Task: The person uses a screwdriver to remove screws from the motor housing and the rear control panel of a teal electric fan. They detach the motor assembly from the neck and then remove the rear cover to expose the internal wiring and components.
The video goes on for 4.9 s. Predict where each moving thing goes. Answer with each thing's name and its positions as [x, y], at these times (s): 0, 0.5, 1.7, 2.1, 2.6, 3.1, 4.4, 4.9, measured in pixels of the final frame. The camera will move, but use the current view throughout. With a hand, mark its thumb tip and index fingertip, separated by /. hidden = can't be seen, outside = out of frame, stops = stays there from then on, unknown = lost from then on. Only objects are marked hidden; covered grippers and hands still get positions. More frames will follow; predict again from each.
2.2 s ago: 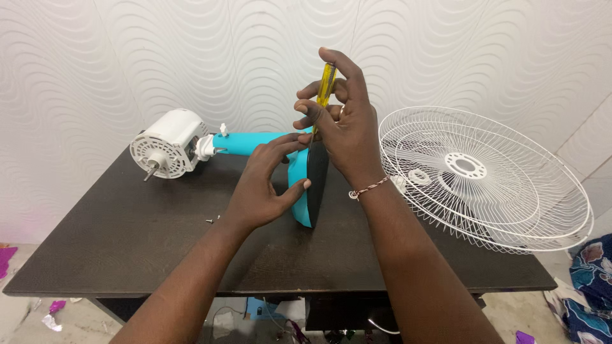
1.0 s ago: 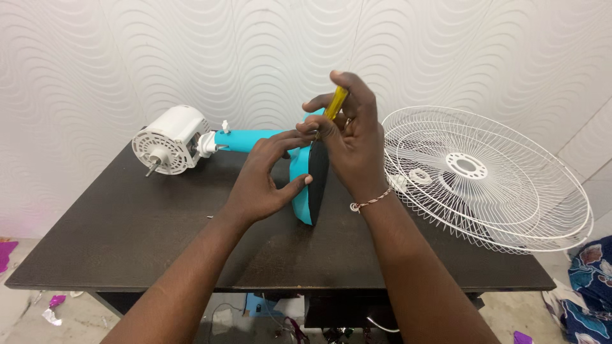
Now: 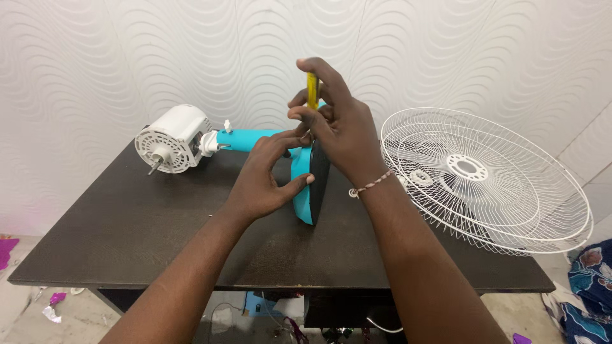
yellow-handled screwdriver: [313, 97] [313, 92] [343, 103] [343, 105] [347, 96] [399, 111] [404, 136] [436, 153]
teal fan body with white motor: [299, 166] [299, 166] [300, 165] [303, 178] [303, 166] [308, 167] [314, 166] [316, 162]
black vented base cover: [319, 178] [320, 174] [321, 167] [319, 177] [323, 169] [337, 160] [368, 170] [450, 145]
left hand: [312, 181]/[307, 140] [312, 182]/[308, 144] [316, 179]/[308, 141] [332, 149]/[321, 126] [333, 154]/[329, 121] [337, 155]/[336, 126] [327, 130]/[330, 129] [319, 125]/[330, 127]
right hand: [294, 110]/[306, 62] [292, 98]/[308, 46] [329, 101]/[354, 73] [325, 106]/[351, 83] [333, 95]/[354, 81] [410, 101]/[427, 97] [392, 138]/[396, 143] [507, 151]/[496, 165]

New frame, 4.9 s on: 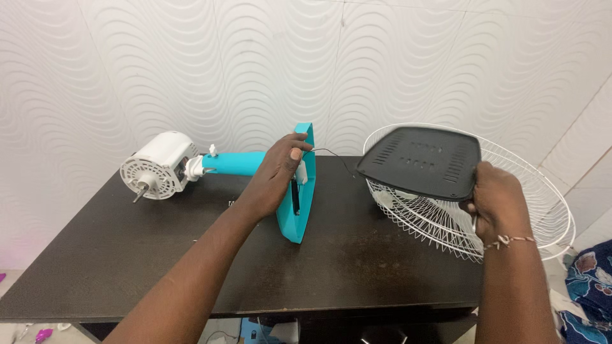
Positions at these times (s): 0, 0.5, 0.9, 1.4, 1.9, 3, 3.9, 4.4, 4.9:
yellow-handled screwdriver: [414, 169] [445, 183] [468, 193] [410, 167] [341, 174] [337, 175] stops
black vented base cover: [420, 162] [430, 178] [421, 179] [429, 185] stops
left hand: [296, 148]/[310, 149] [302, 153]/[311, 149] [319, 133]/[314, 147] [326, 124]/[329, 153] [324, 122]/[331, 146] [328, 124]/[329, 153] [328, 125]/[329, 155] [328, 124]/[328, 156] [310, 118]/[316, 112]
right hand: [478, 165]/[469, 179] [470, 189]/[458, 196] [454, 187]/[466, 190] [412, 158]/[425, 142] [350, 169]/[362, 165] [347, 170]/[359, 167] [347, 172]/[361, 169] [351, 176]/[358, 167] [346, 173]/[355, 165]

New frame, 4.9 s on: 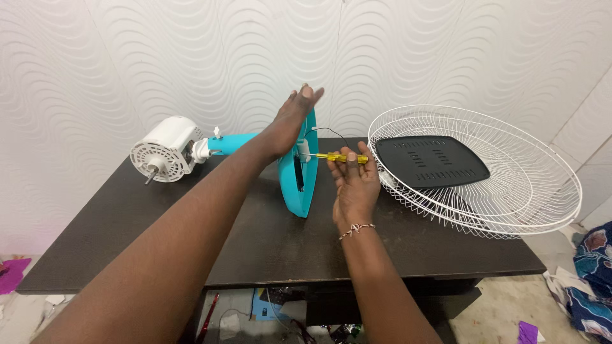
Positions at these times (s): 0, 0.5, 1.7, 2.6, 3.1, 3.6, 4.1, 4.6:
yellow-handled screwdriver: [338, 157] [336, 156] [341, 185] [334, 190] [330, 193] [321, 199] [311, 189] [326, 211]
teal fan body with white motor: [295, 164] [294, 164] [272, 179] [252, 185] [252, 184] [256, 185] [256, 181] [257, 186]
left hand: [311, 96]/[317, 91] [309, 124]/[294, 104] [262, 168]/[286, 126] [216, 171]/[264, 130] [230, 171]/[264, 129] [222, 138]/[248, 144] [203, 154]/[238, 147] [246, 204]/[225, 177]
right hand: [349, 152]/[358, 144] [348, 153]/[355, 142] [326, 179]/[325, 173] [295, 197]/[298, 190] [316, 194]/[312, 183] [309, 203]/[300, 188] [307, 196]/[302, 187] [326, 181]/[324, 185]

